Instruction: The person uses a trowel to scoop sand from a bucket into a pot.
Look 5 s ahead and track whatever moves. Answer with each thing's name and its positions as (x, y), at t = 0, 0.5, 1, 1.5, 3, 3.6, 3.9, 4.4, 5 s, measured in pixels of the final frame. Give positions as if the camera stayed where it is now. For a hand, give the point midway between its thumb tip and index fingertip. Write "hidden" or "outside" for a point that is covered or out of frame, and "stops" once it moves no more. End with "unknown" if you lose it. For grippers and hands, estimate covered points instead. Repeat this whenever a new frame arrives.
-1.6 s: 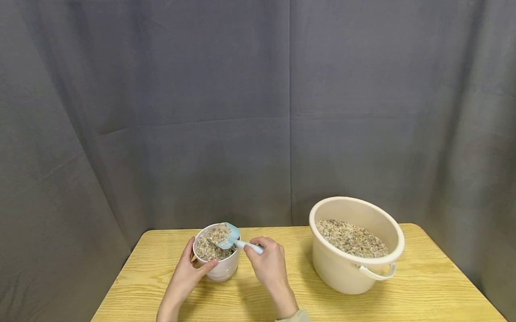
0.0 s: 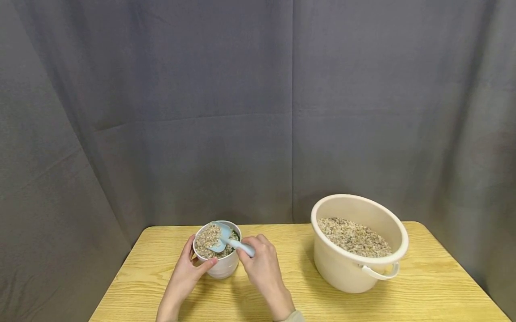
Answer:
light blue trowel: (227, 241) (228, 242) (229, 241) (230, 241) (234, 242) (239, 236) (241, 235) (244, 234) (251, 233)
right hand: (241, 242) (241, 243) (242, 243) (243, 243) (249, 243) (254, 240) (255, 237) (257, 237) (266, 236)

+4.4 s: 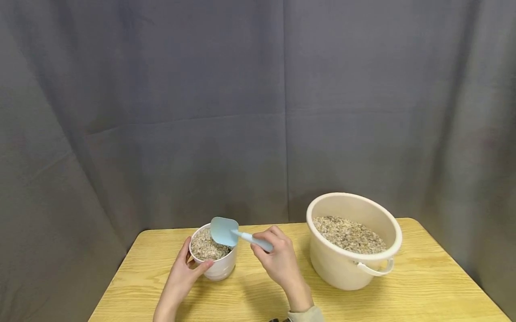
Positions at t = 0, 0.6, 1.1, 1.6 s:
light blue trowel: (240, 234) (247, 233) (277, 219) hidden
right hand: (253, 237) (262, 236) (292, 225) unknown

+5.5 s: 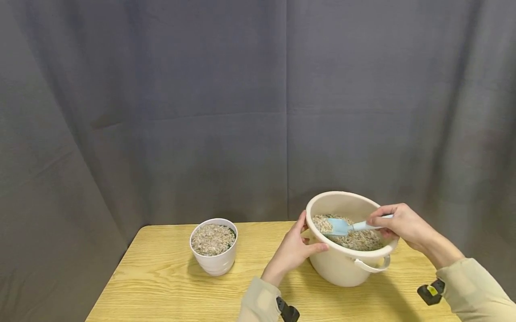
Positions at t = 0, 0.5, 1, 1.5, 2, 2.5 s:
light blue trowel: (352, 226) (358, 222) (364, 223) (365, 224) (356, 224) hidden
left hand: (315, 221) (314, 221) (314, 221) (304, 221) (279, 229) unknown
right hand: (362, 221) (371, 221) (375, 224) (374, 226) (366, 226) unknown

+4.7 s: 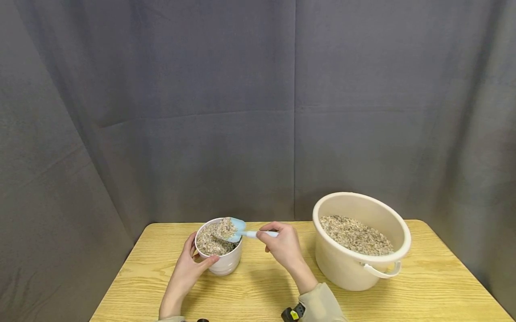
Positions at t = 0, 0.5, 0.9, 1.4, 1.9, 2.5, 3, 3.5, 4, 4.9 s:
right hand: (260, 229) (253, 235) (254, 236) (252, 236) (252, 235) (253, 235) (254, 234) (256, 236) (259, 236) (268, 233)

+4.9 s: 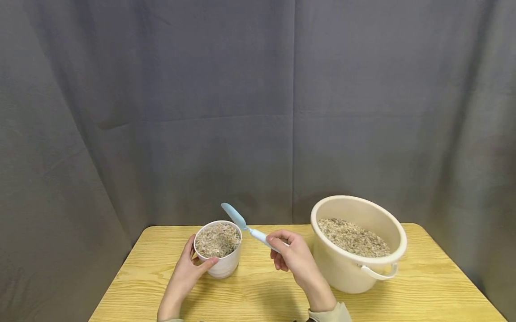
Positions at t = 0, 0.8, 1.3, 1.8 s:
light blue trowel: (250, 230) (287, 219) (315, 216) hidden
left hand: (211, 239) (207, 240) (200, 237) unknown
right hand: (267, 235) (300, 224) (326, 221) unknown

